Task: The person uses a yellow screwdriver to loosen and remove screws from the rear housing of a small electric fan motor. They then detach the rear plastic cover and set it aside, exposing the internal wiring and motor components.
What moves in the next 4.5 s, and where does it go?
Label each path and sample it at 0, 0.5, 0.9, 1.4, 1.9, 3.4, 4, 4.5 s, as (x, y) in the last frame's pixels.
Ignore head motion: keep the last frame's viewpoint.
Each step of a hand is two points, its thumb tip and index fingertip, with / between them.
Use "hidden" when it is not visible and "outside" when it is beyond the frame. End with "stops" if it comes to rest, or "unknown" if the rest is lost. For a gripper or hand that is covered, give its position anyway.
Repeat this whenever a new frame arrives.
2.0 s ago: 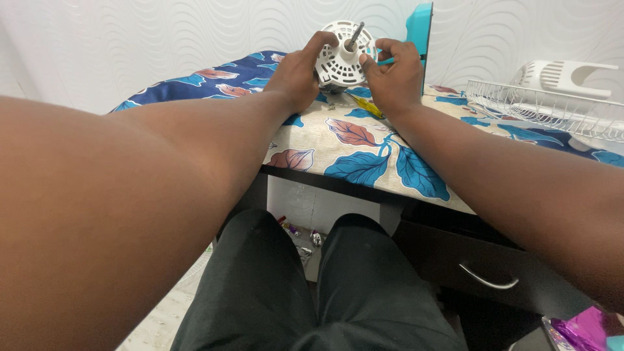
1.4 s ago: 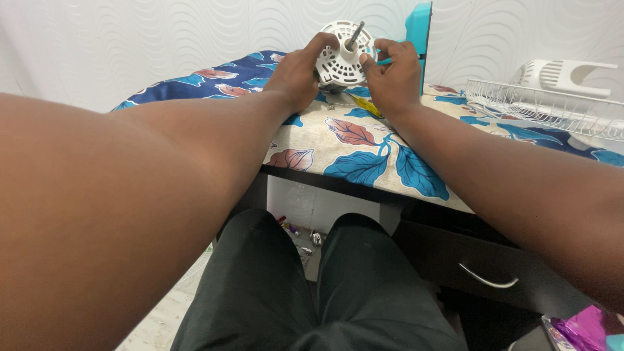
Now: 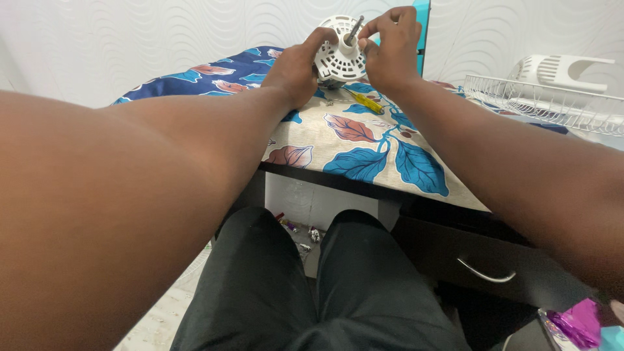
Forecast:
yellow screwdriver: (363, 99) (363, 99) (363, 99) (363, 99) (380, 74) (381, 62) stops
left hand: (317, 70)/(333, 42) (319, 70)/(331, 40) (315, 70)/(331, 42) (312, 75)/(330, 44) (302, 72)/(323, 42) (306, 69)/(328, 48) stops
right hand: (362, 44)/(363, 37) (359, 44)/(360, 38) (363, 46)/(363, 44) (358, 82)/(373, 81) (392, 70)/(397, 75) (380, 66)/(385, 55) (372, 66)/(384, 61) (378, 70)/(378, 55)

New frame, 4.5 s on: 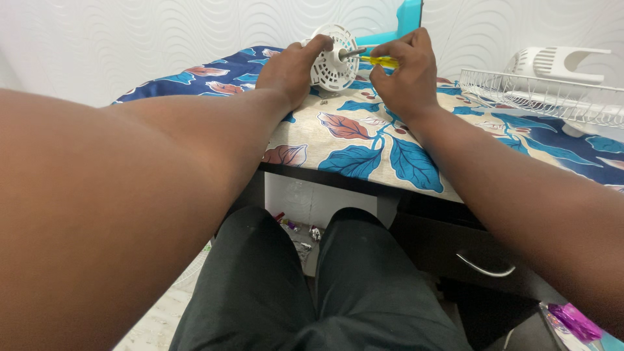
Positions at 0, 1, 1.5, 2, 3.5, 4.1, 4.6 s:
right hand: (376, 68)/(376, 53) (386, 54)/(391, 49) (386, 49)/(391, 50) (383, 48)/(390, 50) (380, 43)/(399, 63) (401, 33)/(396, 54) (385, 41)/(403, 74)

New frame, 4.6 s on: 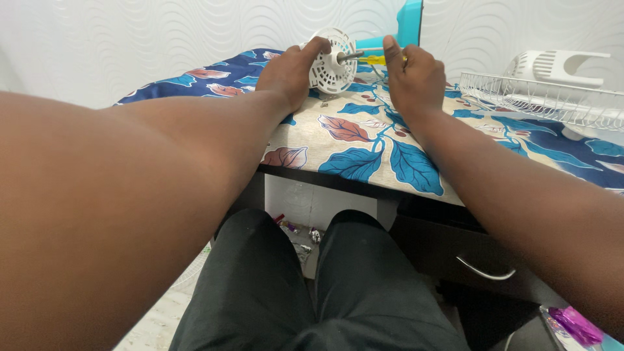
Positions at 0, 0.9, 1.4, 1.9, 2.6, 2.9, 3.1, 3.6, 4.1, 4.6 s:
left hand: (306, 69)/(325, 49) (304, 73)/(310, 32) (303, 67)/(318, 35) (300, 68)/(314, 38) (295, 73)/(306, 27) (292, 75)/(297, 29) (294, 75)/(299, 31) (296, 74)/(301, 32) (293, 75)/(299, 33) (306, 74)/(305, 39)
right hand: (386, 41)/(404, 74) (387, 42)/(397, 63) (386, 51)/(398, 57) (379, 50)/(391, 49) (384, 50)/(396, 52) (378, 49)/(395, 63) (377, 48)/(391, 46) (382, 47)/(391, 46) (378, 46)/(392, 67) (385, 62)/(392, 53)

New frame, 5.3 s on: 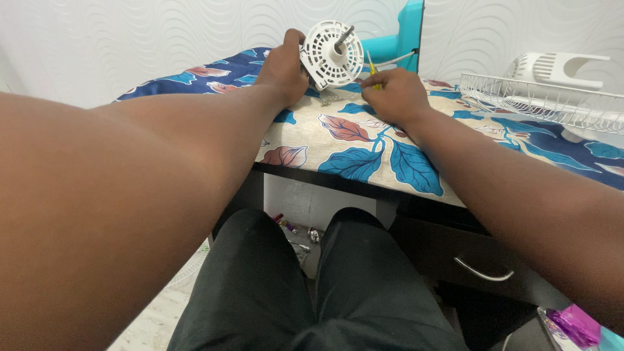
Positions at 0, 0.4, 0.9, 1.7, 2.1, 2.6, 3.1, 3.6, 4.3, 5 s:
teal fan with white vented motor cover: (331, 55) (339, 63) (342, 62) (349, 61) (348, 59) (349, 59) (348, 60) (338, 60) stops
yellow screwdriver: (374, 74) (371, 83) (366, 95) hidden hidden hidden hidden hidden hidden hidden
left hand: (305, 68)/(300, 41) (314, 69)/(307, 48) (312, 69)/(305, 53) (322, 79)/(316, 47) (338, 99)/(318, 40) (337, 78)/(322, 37) (334, 72)/(317, 39) (325, 69)/(307, 39) (322, 75)/(300, 48) (327, 73)/(302, 67)
right hand: (367, 94)/(365, 87) (355, 94)/(375, 54) (349, 105)/(377, 47) (342, 102)/(379, 54) (346, 98)/(382, 53) (346, 99)/(377, 49) (346, 100)/(379, 51) (356, 93)/(370, 73) (342, 103)/(346, 101) (338, 107)/(331, 101)

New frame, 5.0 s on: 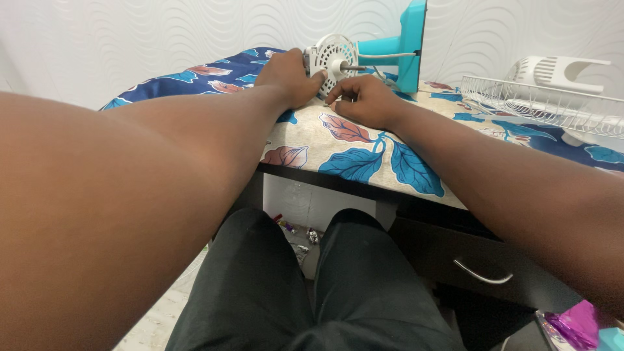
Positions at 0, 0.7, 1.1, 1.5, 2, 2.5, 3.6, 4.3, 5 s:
teal fan with white vented motor cover: (332, 64) (333, 64) (325, 53) (339, 65) (343, 67) (343, 68) (338, 71) stops
small metal screw: hidden (329, 105) (336, 69) (337, 72) hidden hidden hidden hidden hidden
left hand: (324, 75)/(299, 68) (326, 79)/(299, 85) (321, 66)/(301, 78) (335, 80)/(307, 83) (339, 82)/(311, 89) (345, 85)/(314, 89) (323, 76)/(316, 84) stops
right hand: (335, 108)/(328, 103) (334, 107)/(332, 104) (340, 74)/(341, 71) (344, 75)/(343, 71) (347, 76)/(345, 74) (345, 76)/(349, 74) (346, 85)/(349, 80) stops

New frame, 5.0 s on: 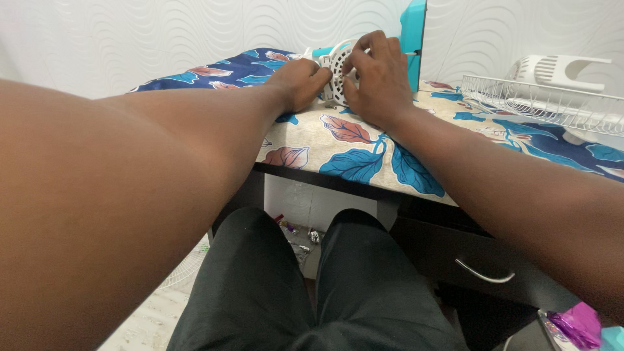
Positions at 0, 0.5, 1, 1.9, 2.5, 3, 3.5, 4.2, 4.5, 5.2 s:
teal fan with white vented motor cover: (337, 70) (337, 69) (337, 69) (324, 58) (319, 57) (322, 57) stops
yellow screwdriver: hidden hidden hidden (367, 93) (354, 72) (353, 64) stops
left hand: (328, 73)/(317, 85) (328, 72)/(317, 85) (328, 71)/(315, 85) (315, 56)/(296, 74) (323, 66)/(291, 79) (319, 79)/(294, 76) (321, 78)/(294, 76) (321, 82)/(296, 80) (321, 82)/(296, 81) (322, 79)/(296, 75)
right hand: (349, 79)/(349, 74) (343, 81)/(348, 76) (344, 81)/(349, 76) (372, 95)/(390, 90) (358, 80)/(362, 69) (357, 70)/(360, 60) (358, 70)/(360, 58) (357, 56)/(372, 51) (359, 61)/(374, 69) (363, 58)/(378, 58)

